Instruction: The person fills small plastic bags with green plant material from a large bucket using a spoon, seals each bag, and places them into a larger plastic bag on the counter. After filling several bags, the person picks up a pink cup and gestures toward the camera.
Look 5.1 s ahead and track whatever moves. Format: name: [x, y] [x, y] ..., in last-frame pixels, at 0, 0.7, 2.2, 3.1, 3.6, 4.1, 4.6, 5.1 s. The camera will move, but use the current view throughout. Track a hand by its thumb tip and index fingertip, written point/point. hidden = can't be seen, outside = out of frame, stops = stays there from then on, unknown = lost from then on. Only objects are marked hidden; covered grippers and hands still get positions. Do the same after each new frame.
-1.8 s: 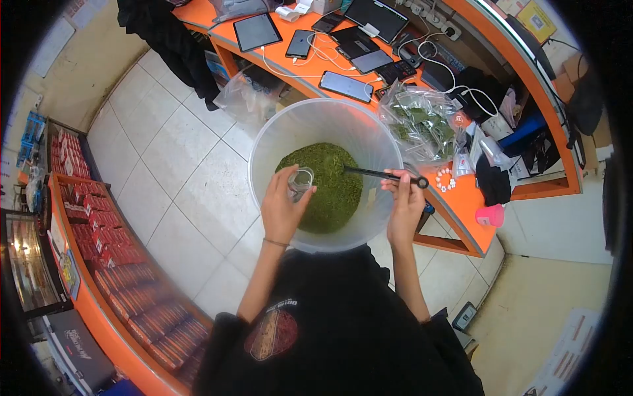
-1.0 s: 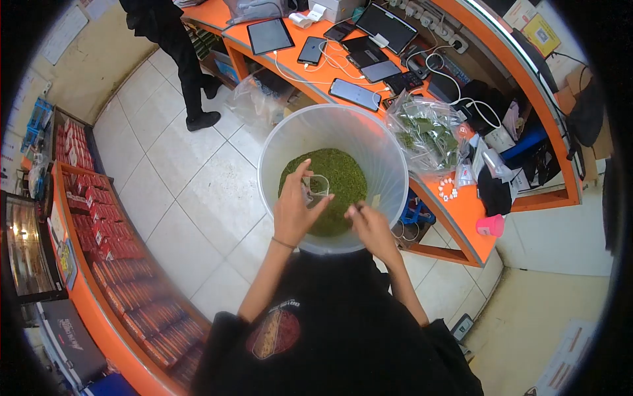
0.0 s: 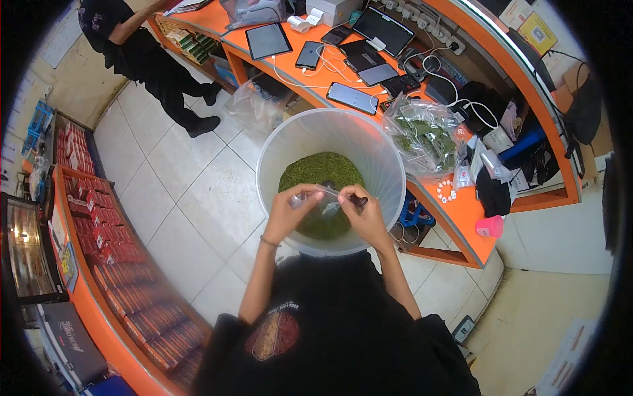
small clear zip bag: [327, 201] [322, 207] [322, 205] [354, 176] [330, 186] [337, 182] [329, 191] [320, 189]
black long-handled spoon: [347, 196] [340, 199] [335, 198] [353, 197] [362, 197] [347, 194] stops
left hand: [324, 197]/[322, 190] [318, 193]/[319, 191] [322, 200]/[319, 197] [350, 165]/[356, 162] [313, 181]/[316, 180] [321, 193]/[320, 189] [329, 204]/[326, 201] [322, 202]/[316, 200]
right hand: [340, 195]/[343, 195] [331, 199]/[333, 196] [326, 202]/[331, 200] [354, 191]/[351, 187] [352, 187]/[348, 187] [331, 193]/[336, 188] [332, 203]/[337, 204] [331, 205]/[336, 194]

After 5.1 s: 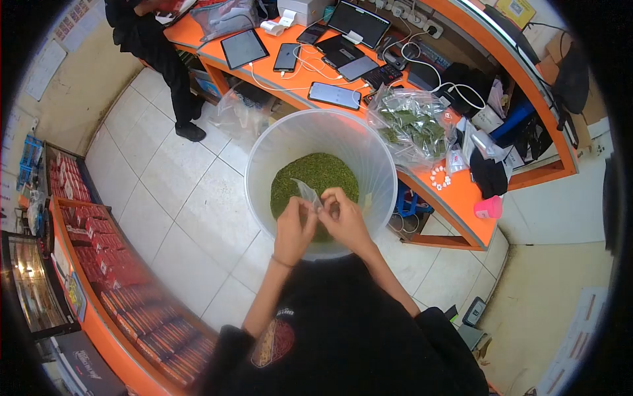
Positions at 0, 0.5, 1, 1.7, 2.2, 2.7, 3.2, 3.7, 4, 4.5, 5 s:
small clear zip bag: [309, 194] [319, 207] [302, 205] [275, 196] [285, 187] [298, 185] [313, 198] [313, 201] [310, 203] [315, 204] [320, 205]
black long-handled spoon: [338, 200] [339, 202] [326, 197] [308, 189] [365, 190] [319, 199] [345, 201] [345, 201] [343, 204] [343, 202] hidden
left hand: [312, 207]/[306, 205] [327, 217]/[323, 187] [311, 212]/[298, 181] [290, 199]/[263, 173] [301, 194]/[276, 167] [310, 192]/[287, 158] [322, 206]/[302, 169] [306, 196]/[306, 192] [301, 188]/[303, 185] [305, 189]/[308, 186] [319, 203]/[319, 200]
right hand: [321, 209]/[325, 197] [328, 203]/[329, 188] [318, 194]/[318, 194] [309, 177]/[305, 189] [391, 177]/[375, 182] [328, 229]/[328, 216] [340, 193]/[339, 189] [326, 195]/[326, 196] [324, 201]/[325, 197] stops

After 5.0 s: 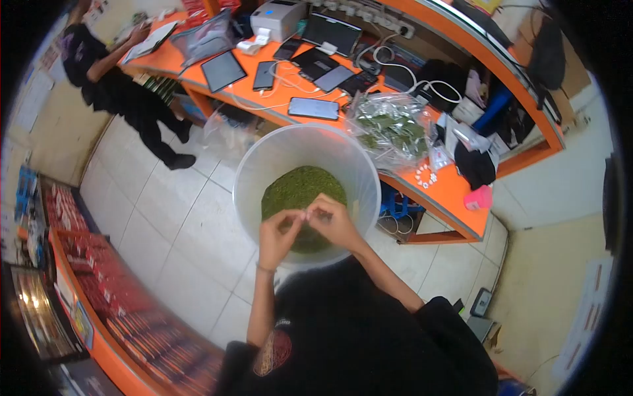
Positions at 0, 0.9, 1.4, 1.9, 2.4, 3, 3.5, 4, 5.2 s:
small clear zip bag: [305, 217] [314, 185] [403, 134] hidden hidden hidden hidden hidden hidden
large clear plastic bag of green packets: [389, 129] [389, 129] [389, 129] [391, 130] [389, 130] [387, 135] [383, 144] [385, 139] [390, 127]
left hand: [303, 215]/[303, 212] [303, 177]/[300, 180] [398, 131]/[398, 127] [393, 114]/[387, 106] [401, 138]/[392, 118] [400, 148]/[399, 121] [381, 149]/[381, 126] [384, 151]/[376, 138] [383, 132]/[372, 133]
right hand: [308, 213]/[310, 210] [327, 188]/[340, 187] [343, 227]/[342, 218] [413, 123]/[419, 109] [395, 130]/[403, 112] [421, 199]/[422, 196] [355, 237]/[354, 232] [347, 218]/[349, 216] [391, 144]/[383, 133]

